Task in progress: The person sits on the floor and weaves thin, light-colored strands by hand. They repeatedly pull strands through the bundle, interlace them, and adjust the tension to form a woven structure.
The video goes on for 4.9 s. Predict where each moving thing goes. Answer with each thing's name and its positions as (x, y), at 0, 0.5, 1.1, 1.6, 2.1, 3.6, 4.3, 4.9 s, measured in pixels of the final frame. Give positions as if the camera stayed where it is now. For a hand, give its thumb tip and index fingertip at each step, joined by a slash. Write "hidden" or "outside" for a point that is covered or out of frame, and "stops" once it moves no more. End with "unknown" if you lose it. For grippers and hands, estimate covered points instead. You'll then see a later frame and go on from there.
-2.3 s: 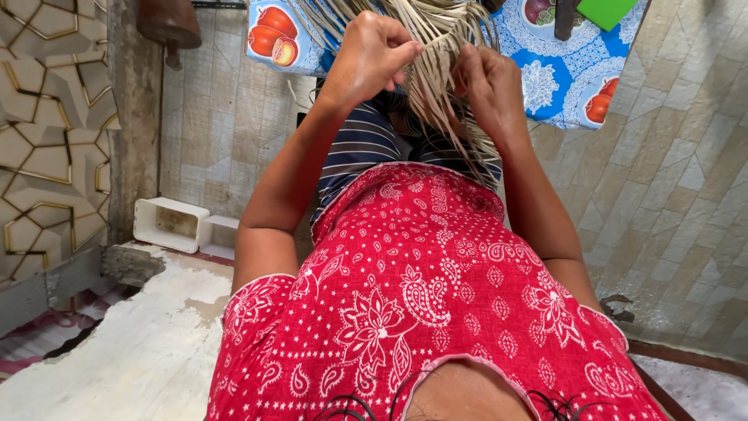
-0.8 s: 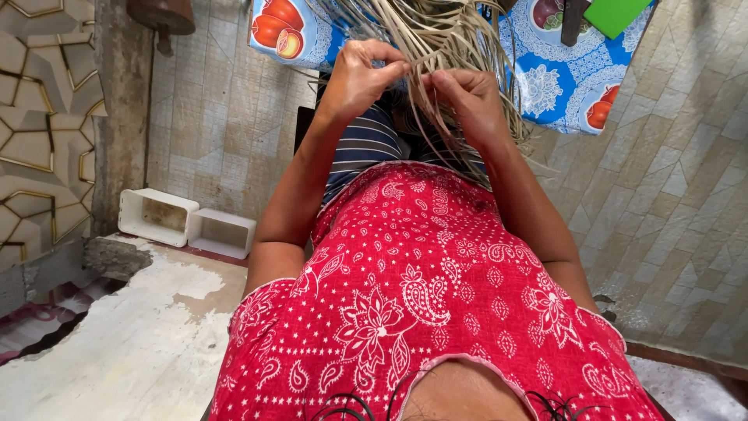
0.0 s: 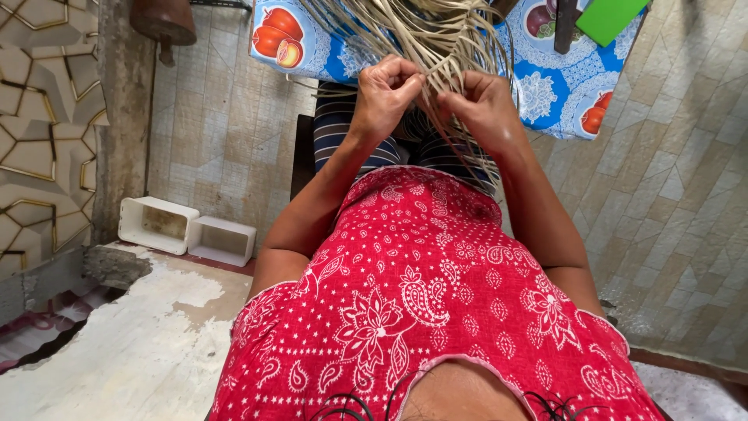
partly woven bundle of pale palm strands: (442, 61) (443, 59) (424, 54) (419, 54) (418, 54) (414, 57) (417, 57) (422, 60)
left hand: (424, 76)/(423, 84) (416, 66)/(419, 75) (413, 63)/(418, 71) (411, 65)/(417, 68) (417, 59)/(403, 63) (407, 58)/(415, 60) (409, 66)/(412, 79) (413, 64)/(422, 73)
right hand: (438, 96)/(438, 104) outside (412, 76)/(407, 56) (402, 58)/(413, 56) (400, 59)/(413, 59) (407, 67)/(416, 55) (409, 46)/(412, 43) (417, 74)/(417, 78)

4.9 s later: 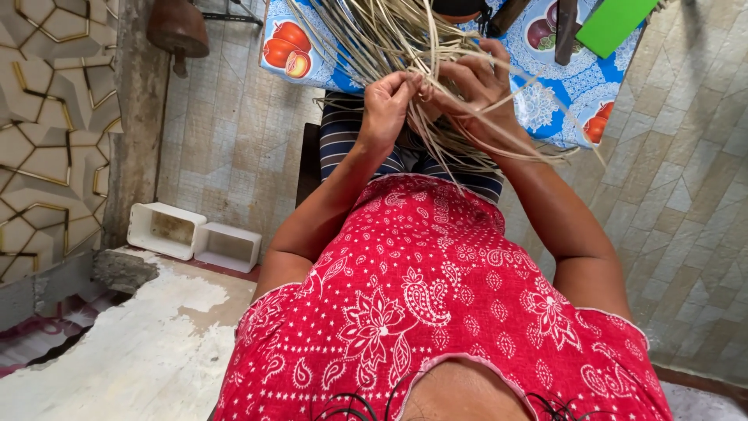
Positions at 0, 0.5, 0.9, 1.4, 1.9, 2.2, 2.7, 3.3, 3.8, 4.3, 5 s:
partly woven bundle of pale palm strands: (428, 72) (422, 73) (421, 75) (423, 75) (425, 80) (425, 79) (426, 79) (425, 73) (432, 83) (424, 91) (426, 80)
left hand: (419, 77)/(427, 85) (419, 80)/(423, 86) (412, 76)/(420, 76) (418, 80)/(426, 85) (422, 85)/(426, 79) (418, 74)/(424, 82) (425, 75)/(424, 84) (432, 85)/(435, 68) (405, 27)/(406, 29) outside/(331, 6) (429, 77)/(421, 82)
right hand: (423, 86)/(422, 89) (411, 63)/(425, 65) (440, 52)/(454, 47) (417, 71)/(431, 67) (424, 78)/(422, 72) (429, 90)/(426, 92) (439, 59)/(427, 60) (422, 93)/(431, 85) (491, 143)/(494, 158) (518, 157)/(553, 147) (435, 72)/(429, 68)

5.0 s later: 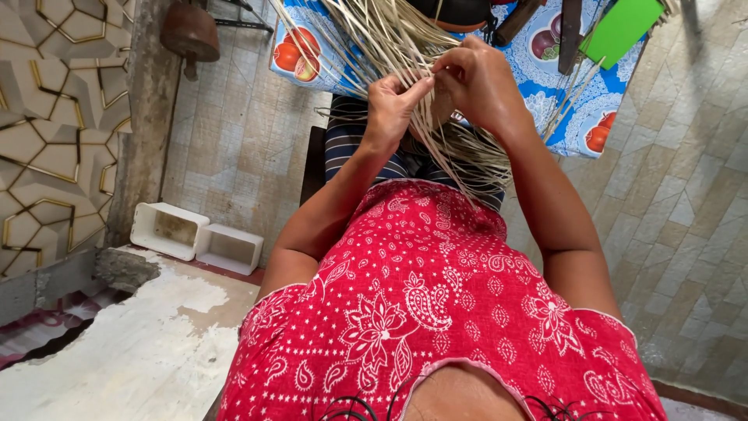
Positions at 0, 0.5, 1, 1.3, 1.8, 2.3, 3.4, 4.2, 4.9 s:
partly woven bundle of pale palm strands: (430, 82) (436, 83) (451, 79) (447, 85) (443, 87) (444, 87) (448, 84) (452, 75) (454, 71)
left hand: (433, 79)/(425, 84) (435, 80)/(434, 79) (458, 56)/(429, 62) (431, 41)/(438, 62) (410, 125)/(405, 134) (423, 88)/(418, 92) (438, 91)/(436, 103) (433, 86)/(436, 93) (439, 90)/(439, 96)
right hand: (439, 74)/(434, 70) (435, 75)/(448, 83) (325, 119)/(331, 124) (281, 181)/(258, 160) (481, 84)/(474, 84) (460, 101)/(464, 94) (455, 94)/(448, 104) (452, 103)/(446, 106) (446, 101)/(447, 112)

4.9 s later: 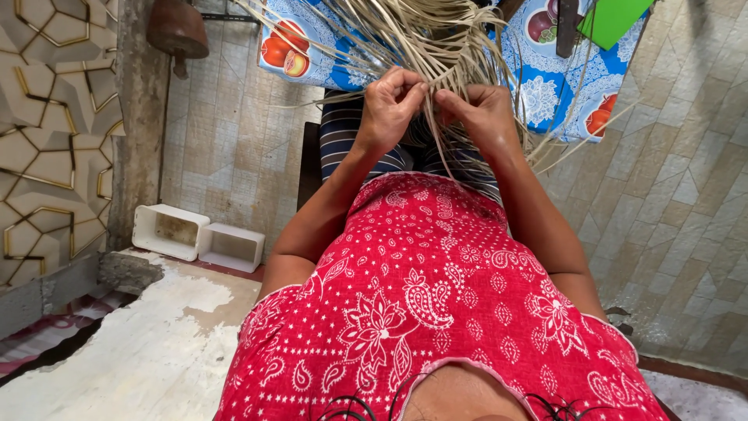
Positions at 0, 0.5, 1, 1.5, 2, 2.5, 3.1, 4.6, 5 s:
partly woven bundle of pale palm strands: (442, 64) (443, 67) (447, 70) (428, 69) (428, 68) (427, 69) (430, 72) (415, 71) (412, 69)
left hand: (427, 85)/(428, 91) (424, 84)/(426, 90) (424, 75)/(425, 84) (420, 69)/(423, 77) (417, 76)/(427, 77) (427, 74)/(435, 72) (425, 69)/(434, 67) (414, 82)/(422, 90) (409, 85)/(413, 82)
right hand: (435, 96)/(437, 107) (448, 109)/(454, 113) unknown

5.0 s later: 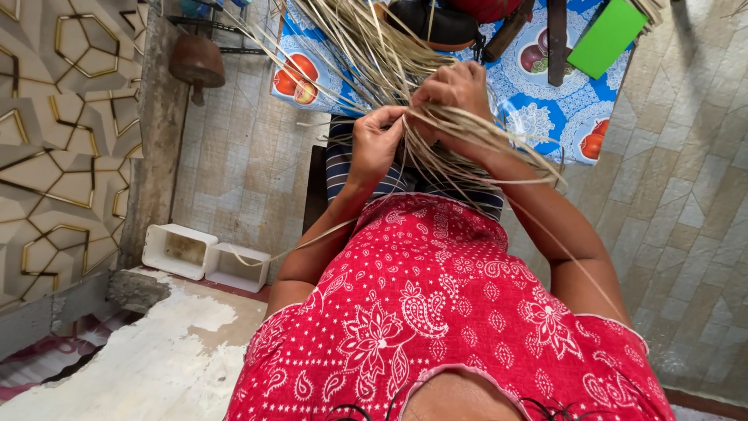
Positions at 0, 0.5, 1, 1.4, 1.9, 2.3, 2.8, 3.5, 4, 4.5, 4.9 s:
left hand: (410, 115)/(415, 112) (412, 113)/(422, 116) (415, 117)/(420, 116) (412, 111)/(420, 117) (415, 116)/(420, 118) (414, 119)/(418, 115) (417, 116)/(419, 120) (422, 101)/(421, 106) (423, 94)/(414, 87) (414, 87)/(407, 85) (386, 74)/(382, 81)
right hand: (404, 111)/(416, 104) (414, 124)/(416, 115) (405, 102)/(411, 97) (412, 135)/(417, 123) (398, 107)/(403, 100) (407, 121)/(413, 110) (415, 135)/(417, 122) (421, 121)/(434, 76) (397, 154)/(402, 115) (380, 151)/(381, 146) (440, 136)/(441, 151)

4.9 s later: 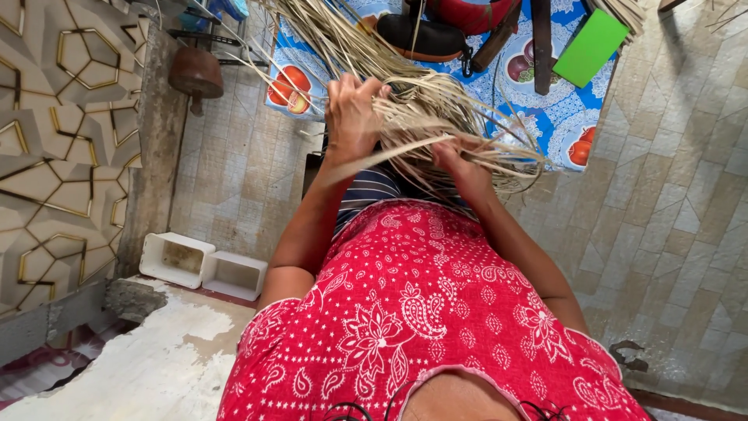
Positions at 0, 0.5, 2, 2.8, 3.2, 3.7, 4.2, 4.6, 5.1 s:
partly woven bundle of pale palm strands: (418, 112) (432, 110) (416, 118) (439, 119) (443, 107) (439, 114) (440, 108) stops
left hand: (383, 87)/(380, 94) outside (369, 109)/(391, 132) (301, 7)/outside unknown
right hand: (436, 147)/(438, 160) (542, 162)/(542, 176) (418, 135)/(434, 165) (449, 179)/(467, 198) (444, 159)/(442, 175) (445, 140)/(438, 153) (441, 135)/(438, 147) (443, 129)/(439, 139) (433, 137)/(431, 140)

